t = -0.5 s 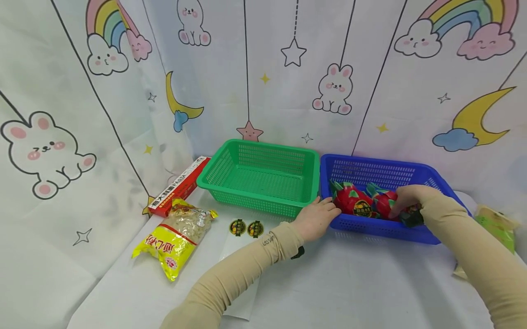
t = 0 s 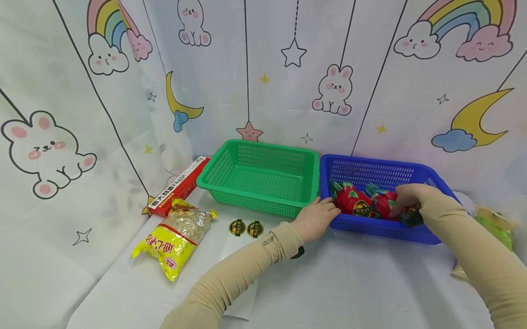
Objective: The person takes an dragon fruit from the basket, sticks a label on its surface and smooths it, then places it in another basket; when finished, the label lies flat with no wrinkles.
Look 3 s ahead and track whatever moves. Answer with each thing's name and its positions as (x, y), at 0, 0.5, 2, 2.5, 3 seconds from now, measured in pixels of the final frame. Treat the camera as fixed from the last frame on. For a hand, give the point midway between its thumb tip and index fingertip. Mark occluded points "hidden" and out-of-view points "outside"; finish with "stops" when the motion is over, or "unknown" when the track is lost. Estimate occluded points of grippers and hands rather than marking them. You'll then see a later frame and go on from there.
right hand: (397, 209) (397, 206) (392, 197) unknown

